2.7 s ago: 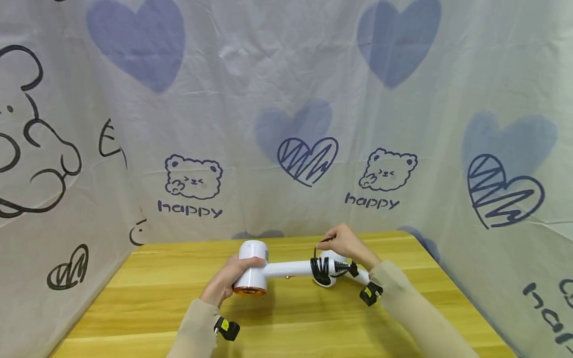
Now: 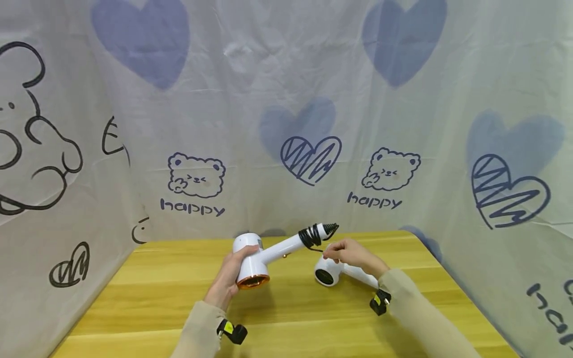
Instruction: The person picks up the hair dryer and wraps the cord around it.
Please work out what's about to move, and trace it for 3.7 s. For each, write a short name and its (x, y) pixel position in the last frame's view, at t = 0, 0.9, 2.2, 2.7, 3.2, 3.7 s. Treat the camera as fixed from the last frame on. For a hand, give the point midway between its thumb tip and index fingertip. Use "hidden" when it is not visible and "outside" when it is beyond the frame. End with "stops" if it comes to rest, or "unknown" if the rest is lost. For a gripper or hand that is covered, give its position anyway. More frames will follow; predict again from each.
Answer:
white hair dryer with orange rim and black cord: (278, 251) (284, 275) (262, 271) (256, 279) (249, 288) (248, 287)
left hand: (254, 244) (261, 252) (238, 254) (235, 261) (231, 266) (232, 265)
right hand: (321, 253) (312, 248) (286, 270) (275, 274) (268, 284) (267, 284)

